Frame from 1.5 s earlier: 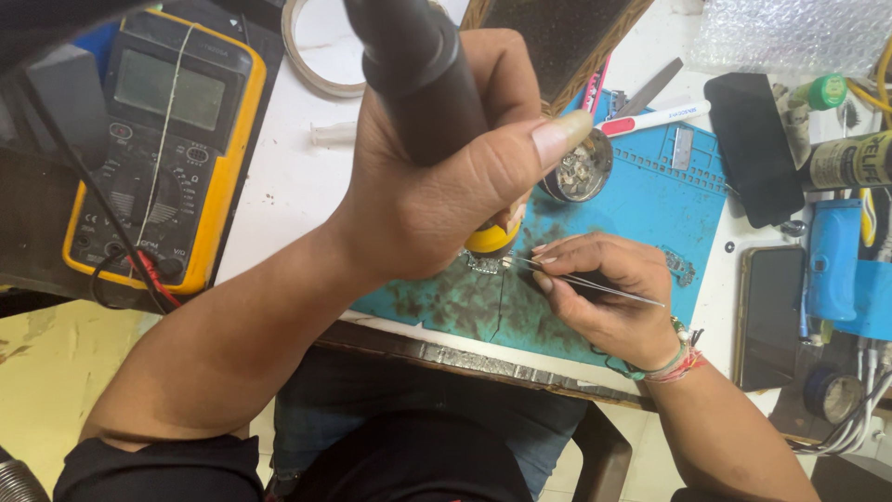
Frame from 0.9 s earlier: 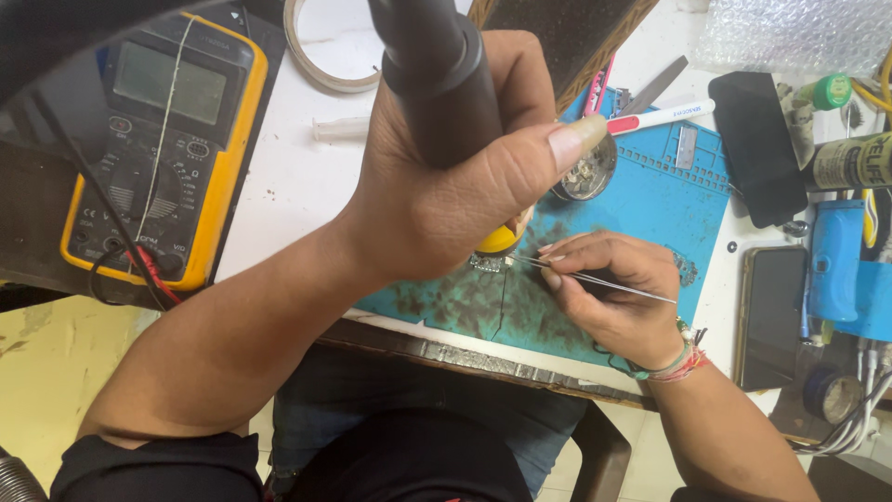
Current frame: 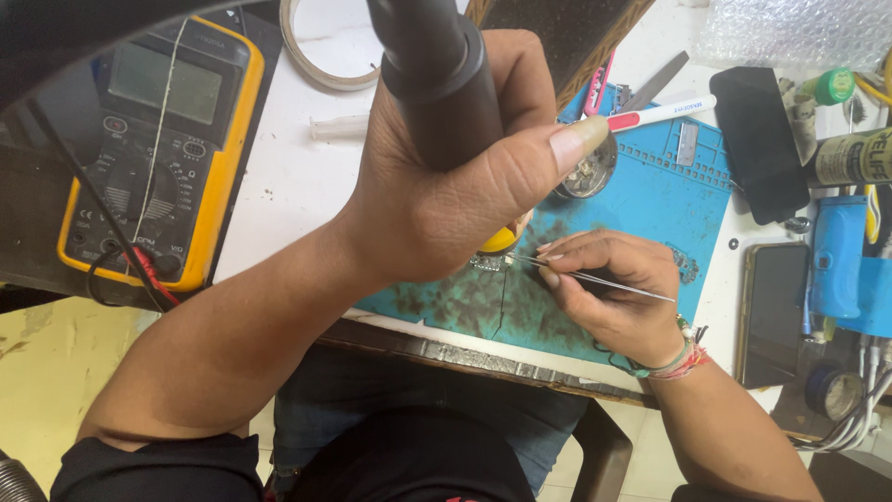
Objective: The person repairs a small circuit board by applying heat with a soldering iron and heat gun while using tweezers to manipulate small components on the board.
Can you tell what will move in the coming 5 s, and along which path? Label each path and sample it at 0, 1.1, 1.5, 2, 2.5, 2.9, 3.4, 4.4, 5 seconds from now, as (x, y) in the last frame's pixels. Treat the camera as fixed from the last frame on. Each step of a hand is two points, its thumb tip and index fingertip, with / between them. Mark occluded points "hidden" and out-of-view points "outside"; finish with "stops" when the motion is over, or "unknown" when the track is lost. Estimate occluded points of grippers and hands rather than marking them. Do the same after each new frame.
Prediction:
black and yellow heat gun: (452, 119) (457, 132) (460, 133) (458, 131) (455, 136) stops
left hand: (578, 141)/(509, 182) (577, 155)/(515, 188) (578, 156)/(519, 187) (576, 152)/(518, 182) (575, 155)/(516, 188) stops

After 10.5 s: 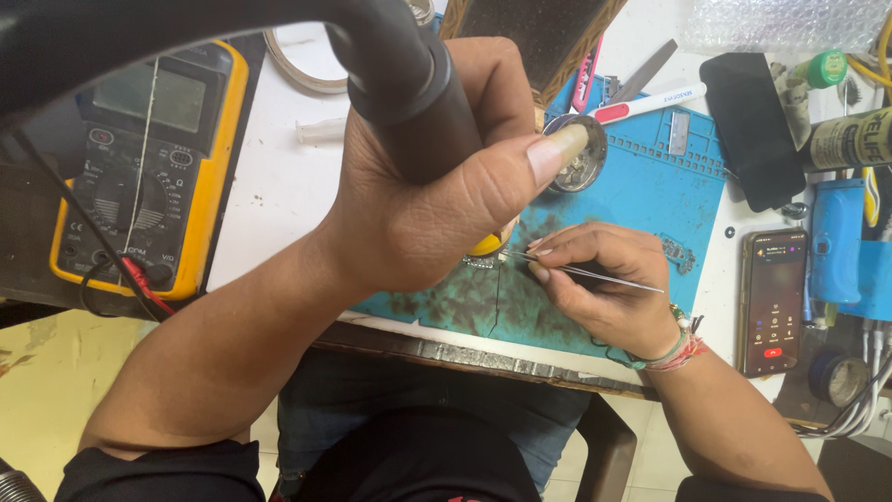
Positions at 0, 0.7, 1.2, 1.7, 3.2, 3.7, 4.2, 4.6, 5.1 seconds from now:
black and yellow heat gun: (428, 135) (291, 162) outside outside outside outside outside hidden hidden
metal tweezers: (584, 272) (597, 257) (600, 260) (600, 263) (599, 277) (619, 263) (619, 259) (613, 279) (613, 281)
small circuit board: (482, 259) (482, 259) (482, 259) (482, 259) (482, 259) (485, 263) (512, 244) (509, 233) (509, 234)
left hand: (552, 148)/(496, 185) (387, 168)/(376, 214) outside outside/(59, 240) (163, 309)/(87, 265) (460, 297)/(450, 217) (496, 280)/(484, 194) (482, 280)/(497, 192) (480, 281)/(502, 190)
right hand: (546, 272)/(545, 260) (557, 252)/(565, 246) (558, 256)/(567, 247) (558, 260)/(566, 250) (553, 278)/(562, 269) (578, 254)/(578, 237) (569, 250)/(576, 239) (562, 270)/(573, 264) (559, 273)/(568, 264)

